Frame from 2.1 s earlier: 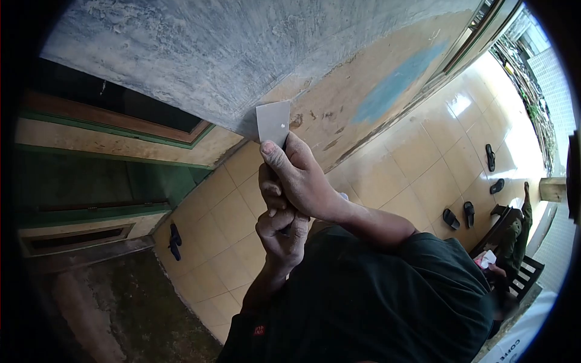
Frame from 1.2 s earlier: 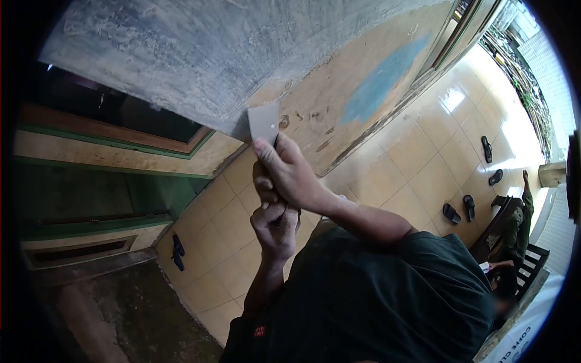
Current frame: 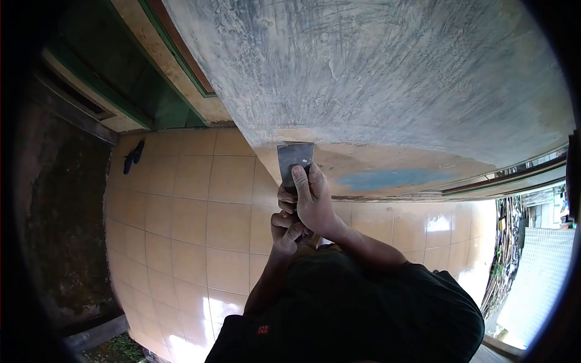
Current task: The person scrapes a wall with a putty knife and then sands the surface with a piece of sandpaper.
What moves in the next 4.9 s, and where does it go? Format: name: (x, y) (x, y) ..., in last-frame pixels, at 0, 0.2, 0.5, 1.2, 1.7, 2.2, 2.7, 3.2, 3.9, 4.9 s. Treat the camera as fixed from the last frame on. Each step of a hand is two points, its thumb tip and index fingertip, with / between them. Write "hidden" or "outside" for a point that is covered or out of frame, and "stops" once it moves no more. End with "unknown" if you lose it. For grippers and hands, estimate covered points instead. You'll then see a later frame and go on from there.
right hand: (294, 166)/(290, 172) (292, 166)/(288, 171) (292, 164)/(289, 171) (292, 162)/(290, 169) (295, 163)/(293, 170) (296, 163)/(295, 172) (296, 163)/(294, 171) (301, 164)/(299, 174) (297, 166)/(297, 176) (282, 161)/(281, 170)

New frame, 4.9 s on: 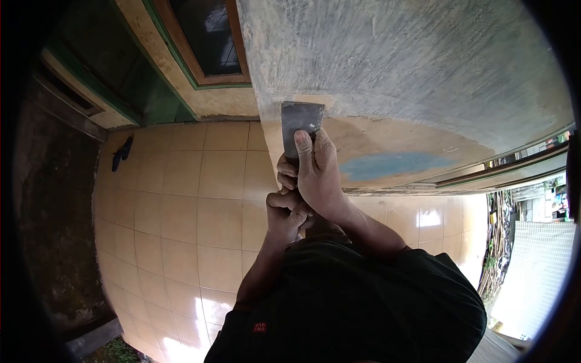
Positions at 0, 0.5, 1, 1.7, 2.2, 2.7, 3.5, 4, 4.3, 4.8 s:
putty knife with black and orange handle: (296, 152) (297, 151) (283, 135) (273, 224) (278, 201) (296, 165) (296, 156) stops
left hand: (307, 205)/(304, 217) (308, 200)/(304, 215) (300, 208)/(291, 222) (265, 240)/(267, 244) (281, 240)/(275, 249) (298, 206)/(287, 222) (305, 206)/(289, 187) (300, 204)/(284, 173) (301, 207)/(288, 203) (306, 204)/(289, 166)
right hand: (298, 133)/(295, 144) (300, 125)/(297, 138) (280, 109)/(279, 125) (271, 209)/(260, 217) (290, 202)/(270, 191) (305, 147)/(292, 150) (306, 138)/(293, 142) (300, 142)/(290, 144) (305, 137)/(295, 143) (299, 138)/(291, 147)

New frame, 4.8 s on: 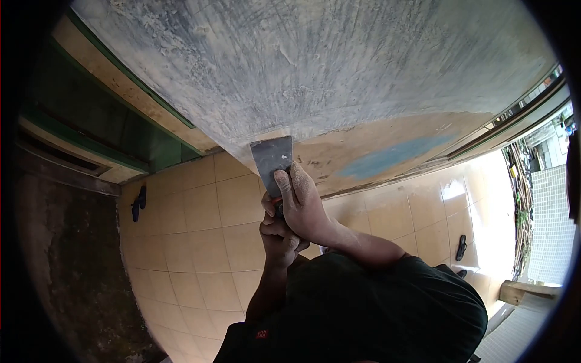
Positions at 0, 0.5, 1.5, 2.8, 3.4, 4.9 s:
putty knife with black and orange handle: (277, 188) (273, 195) (273, 221) (246, 202) (241, 200) (251, 184)
left hand: (302, 227)/(279, 195) (296, 230)/(287, 239) (286, 264)/(287, 268) (263, 239)/(248, 253) (251, 244)/(235, 252) (245, 235)/(230, 242)
right hand: (276, 171)/(272, 180) (274, 180)/(271, 188) (271, 200)/(257, 199) (247, 176)/(244, 182) (266, 202)/(284, 215) (205, 178)/(235, 194)

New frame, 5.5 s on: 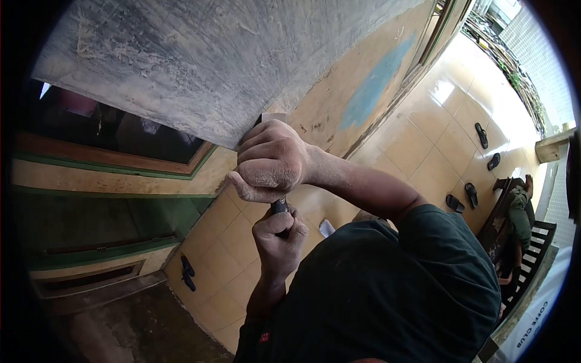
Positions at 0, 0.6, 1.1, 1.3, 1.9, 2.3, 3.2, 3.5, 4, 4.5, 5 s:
putty knife with black and orange handle: (277, 171) (280, 158) (265, 194) (260, 184) (260, 181) (260, 177) (254, 193) (256, 191) (249, 203) (265, 169) (256, 196)
left hand: (298, 225)/(289, 238) (296, 214)/(288, 225) (287, 243)/(277, 257) (286, 234)/(281, 243) (283, 229)/(273, 244) (282, 232)/(274, 248) (278, 241)/(272, 255) (274, 237)/(270, 252) (274, 241)/(267, 257) (277, 223)/(268, 238) (278, 240)/(279, 253)
right hand: (230, 177)/(264, 180) (241, 159)/(277, 167) (229, 225)/(256, 213) (229, 224)/(253, 209) (237, 225)/(251, 206) (231, 223)/(251, 207) (231, 225)/(254, 213) (228, 221)/(249, 212) (227, 224)/(247, 217) (235, 189)/(261, 189) (234, 222)/(257, 211)

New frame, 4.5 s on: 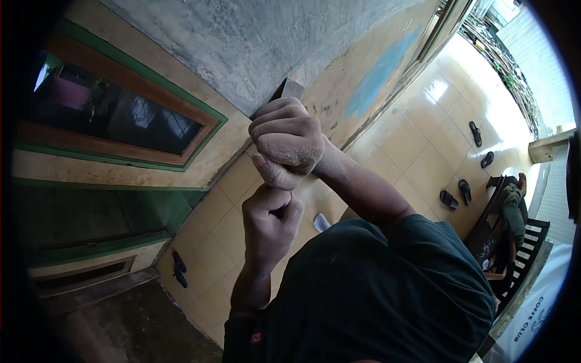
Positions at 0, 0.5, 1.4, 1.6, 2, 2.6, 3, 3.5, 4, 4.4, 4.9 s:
putty knife with black and orange handle: (283, 141) (271, 172) (269, 172) (275, 153) (271, 165) (266, 166) (277, 157) (278, 156) (289, 137) (281, 144) (285, 150)
left hand: (290, 204)/(281, 220) (291, 223)/(292, 238) (297, 218)/(293, 239) (295, 209)/(292, 230) (297, 214)/(294, 239) (294, 212)/(295, 225) (299, 213)/(298, 227) (297, 206)/(296, 228) (309, 192)/(303, 216) (296, 199)/(297, 214) (302, 196)/(303, 221)
right hand: (254, 157)/(281, 160) (250, 197)/(275, 186) (243, 203)/(266, 188) (244, 189)/(267, 174) (243, 206)/(263, 185) (238, 193)/(262, 180) (248, 194)/(269, 179) (259, 184)/(277, 172) (264, 168)/(288, 158) (254, 181)/(276, 168) (262, 188)/(279, 164)

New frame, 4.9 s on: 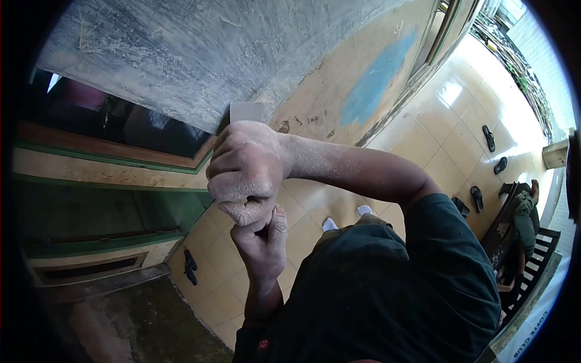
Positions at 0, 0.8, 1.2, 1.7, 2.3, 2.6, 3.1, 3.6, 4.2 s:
putty knife with black and orange handle: (252, 166) (245, 184) (249, 165) (250, 181) (257, 177) (260, 172) (253, 149) (251, 159) (295, 154)
left hand: (273, 207)/(273, 229) (274, 214)/(272, 239) (273, 204)/(273, 224) (276, 205)/(275, 228) (286, 205)/(286, 220) (286, 201)/(288, 216) (269, 206)/(271, 223) (266, 203)/(265, 226) (303, 184)/(299, 192)
right hand: (225, 200)/(242, 180) (222, 216)/(230, 194) (218, 202)/(231, 179) (222, 206)/(234, 182) (234, 202)/(247, 178) (235, 208)/(248, 178) (224, 201)/(245, 172) (234, 168)/(264, 155) (280, 173)/(284, 141)

